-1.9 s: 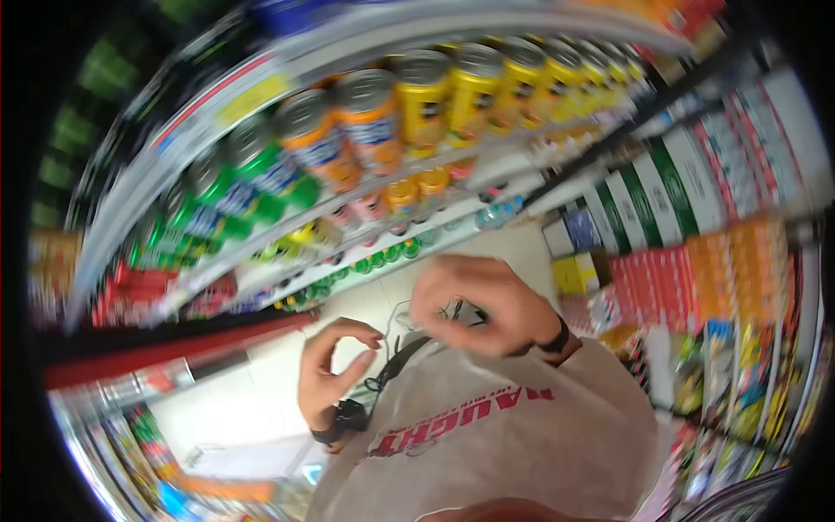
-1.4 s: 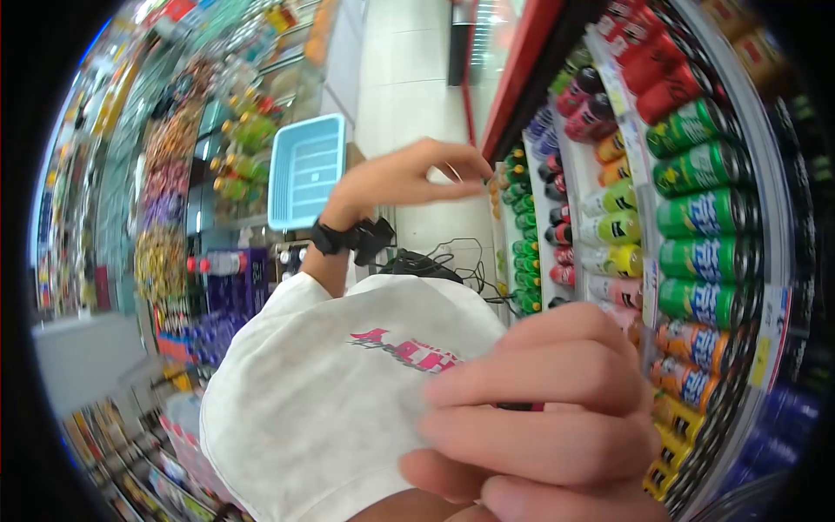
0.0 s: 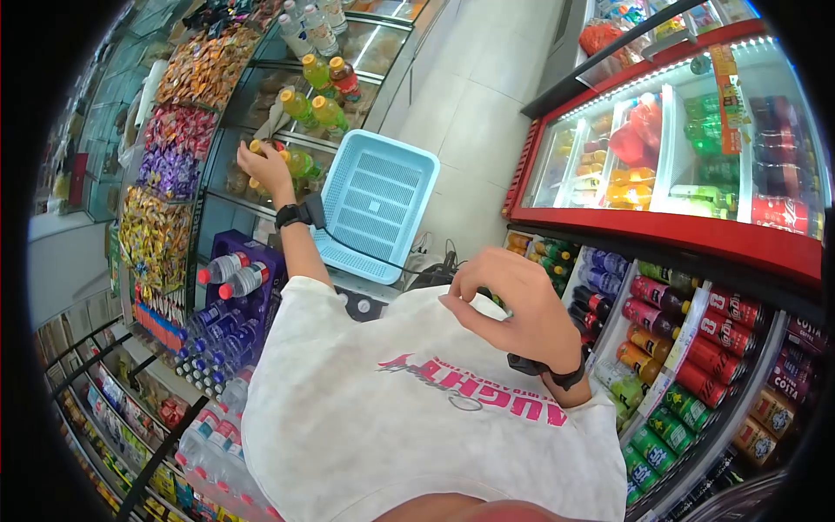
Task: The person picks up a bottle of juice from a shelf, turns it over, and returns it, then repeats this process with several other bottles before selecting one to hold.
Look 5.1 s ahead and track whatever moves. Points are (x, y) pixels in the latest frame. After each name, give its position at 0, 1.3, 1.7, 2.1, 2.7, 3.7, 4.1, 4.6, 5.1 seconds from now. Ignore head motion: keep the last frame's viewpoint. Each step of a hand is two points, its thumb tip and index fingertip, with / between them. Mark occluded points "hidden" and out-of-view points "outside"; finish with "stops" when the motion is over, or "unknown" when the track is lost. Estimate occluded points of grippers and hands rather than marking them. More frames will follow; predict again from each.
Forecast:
red-label Qoo juice bottle: hidden (590, 387) (580, 515) outside outside (443, 513) (444, 499) (469, 512) outside
green-label Qoo juice bottle: hidden hidden hidden hidden (532, 499) (482, 507) (468, 479) (480, 475) (502, 478)
left hand: (260, 143)/(242, 140) (606, 342)/(615, 298) (605, 495)/(626, 484) outside (526, 493)/(538, 495) (479, 499)/(484, 514) (463, 473)/(470, 483) (470, 471)/(483, 478) (489, 477)/(506, 482)
right hand: (454, 300)/(473, 298) (548, 420)/(609, 395) (537, 482)/(569, 468) outside (459, 519)/outside (451, 496)/(457, 506) (455, 484)/(456, 486) (470, 497)/(474, 493) (512, 508)/(513, 506)

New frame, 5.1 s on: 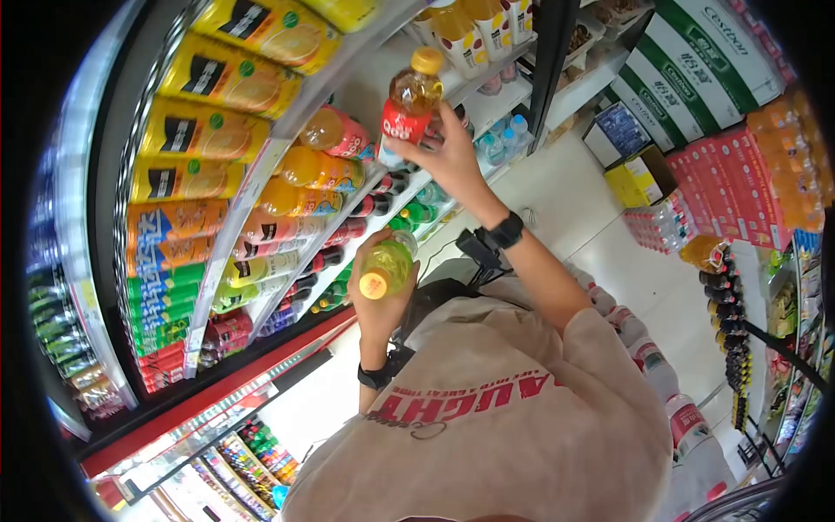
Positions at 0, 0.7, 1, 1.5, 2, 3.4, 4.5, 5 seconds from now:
red-label Qoo juice bottle: (410, 110) (350, 92) (353, 98) (355, 95) (355, 95) (360, 95) hidden (361, 98)
green-label Qoo juice bottle: (386, 265) (371, 255) (381, 235) (412, 174) (399, 169) (374, 230) (411, 83) (402, 52)
left hand: (416, 265)/(388, 235) (404, 253)/(374, 225) (412, 240)/(384, 210) (443, 186)/(411, 162) (435, 188)/(413, 166) (405, 235)/(379, 215) (428, 78)/(389, 71) (413, 43)/(384, 40)
right hand: (392, 145)/(409, 105) (353, 107)/(356, 71) (367, 105)/(363, 70) (441, 232)/(419, 173) (437, 123)/(426, 75) (367, 112)/(358, 75) (524, 116)/(507, 110) (562, 121)/(545, 110)

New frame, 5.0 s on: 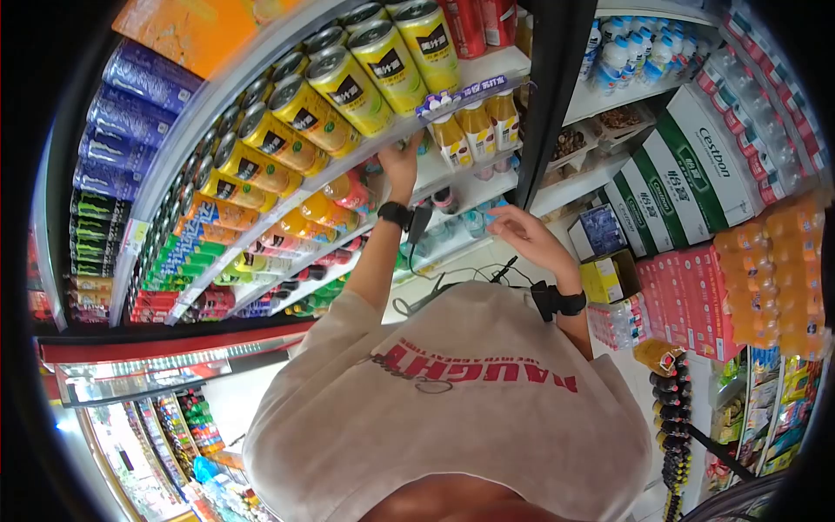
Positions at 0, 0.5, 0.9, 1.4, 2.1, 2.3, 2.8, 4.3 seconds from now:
green-label Qoo juice bottle: hidden hidden hidden (293, 520) (333, 515) (335, 512) (269, 518) (501, 254)
left hand: (420, 134)/(401, 125) (429, 145)/(403, 130) (404, 262)/(403, 238) (240, 417)/(237, 414) (326, 513)/outside (328, 516)/outside (267, 511)/(270, 517) (420, 136)/(404, 122)
right hand: (496, 228)/(490, 216) (479, 229)/(473, 219) (454, 240)/(448, 236) (338, 315)/(340, 314) (282, 382)/(289, 379) (285, 388)/(291, 385) (292, 375)/(298, 373) (484, 270)/(507, 235)

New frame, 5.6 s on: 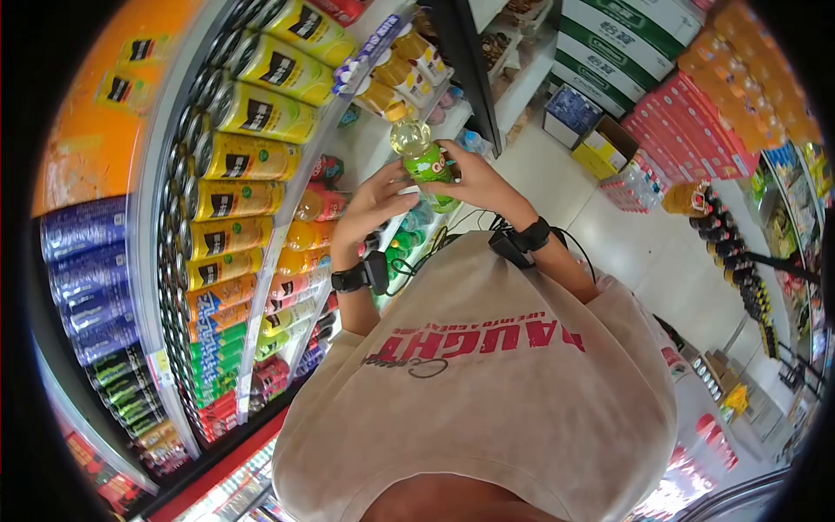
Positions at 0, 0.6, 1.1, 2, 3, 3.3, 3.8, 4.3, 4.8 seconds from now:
green-label Qoo juice bottle: (423, 158) (359, 162) (356, 155) (339, 142) (339, 139) (341, 136) hidden hidden hidden
left hand: (410, 192)/(410, 162) (378, 166)/(358, 158) (376, 163)/(351, 152) (345, 147)/(314, 143) (343, 140)/(322, 141) (345, 147)/(329, 138) (361, 281)/(363, 254) (382, 504)/(380, 498) (490, 499)/(521, 498)
right hand: (426, 191)/(430, 149) (379, 184)/(372, 146) (380, 175)/(374, 138) (346, 150)/(346, 117) (343, 145)/(332, 141) (347, 150)/(337, 145) (373, 212)/(373, 227) (358, 335)/(366, 340) (363, 400)/(371, 400)

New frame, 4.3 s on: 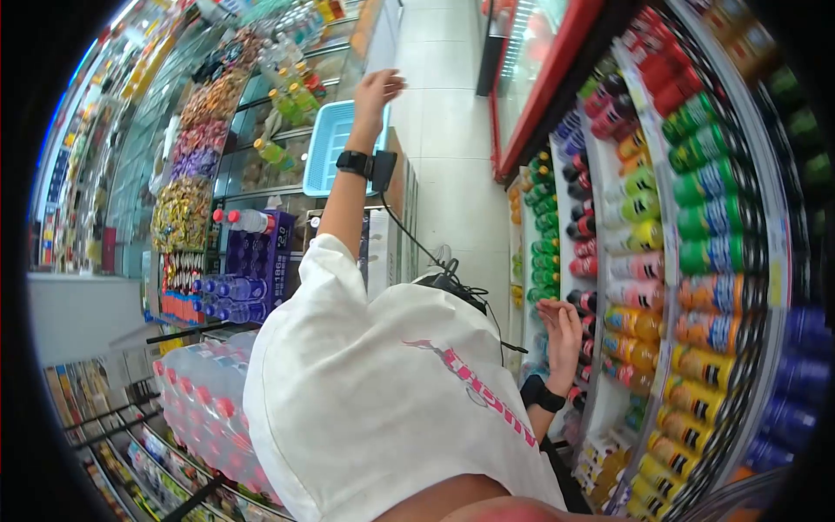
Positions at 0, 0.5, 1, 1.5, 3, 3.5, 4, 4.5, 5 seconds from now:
green-label Qoo juice bottle: (274, 154) (270, 152) (264, 132) (358, 70) (581, 226) (593, 419) (609, 453) (627, 434) (625, 428)
green-label Qoo juice bottle: (304, 98) (304, 98) (304, 98) (304, 98) (383, 53) (592, 316) (583, 419) (584, 396) (585, 368)
left hand: (389, 72)/(396, 72) (280, 134)/(256, 163) (271, 113)/(253, 122) (372, 74)/(368, 62) (366, 36)/(355, 26) (589, 332)/(624, 310) (565, 431)/(596, 431) (564, 413)/(595, 409) (566, 388)/(595, 383)
right hand: (563, 308)/(553, 305) (515, 208)/(505, 210) (465, 150)/(460, 157) (379, 108)/(391, 72) (550, 229)/(564, 221) (568, 395)/(603, 406) (596, 432)/(619, 443) (624, 415)/(632, 435) (620, 415)/(627, 437)

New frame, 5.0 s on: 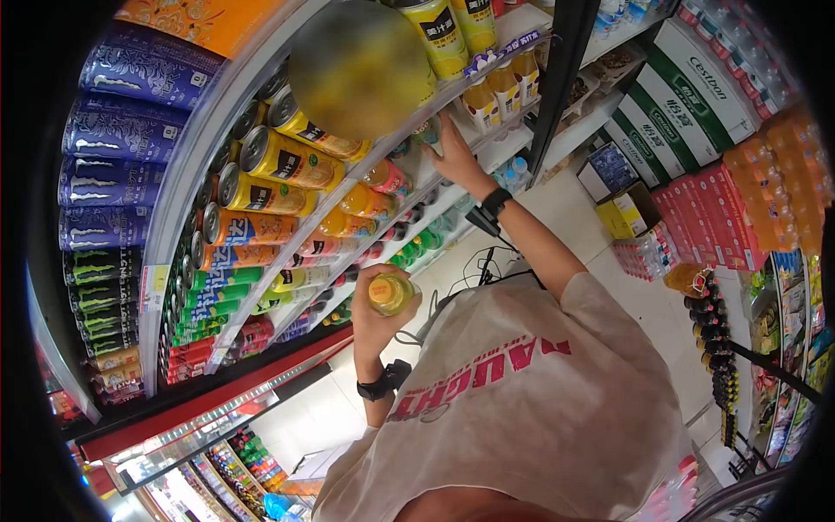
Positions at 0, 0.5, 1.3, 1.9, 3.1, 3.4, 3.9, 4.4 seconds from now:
green-label Qoo juice bottle: (389, 292) (434, 225) (452, 152) (451, 117) (443, 114) (442, 118) (430, 131) (429, 137)
left hand: (417, 297)/(391, 271) (462, 236)/(425, 195) (474, 163)/(458, 146) (467, 142)/(438, 121) (432, 134)/(438, 128) (421, 151)/(411, 141) (434, 151)/(405, 133) (430, 153)/(404, 135)
right hand: (427, 141)/(437, 108) (458, 258)/(447, 215) (480, 166)/(477, 132) (473, 153)/(480, 118) (441, 140)/(452, 112) (437, 141)/(445, 110) stops

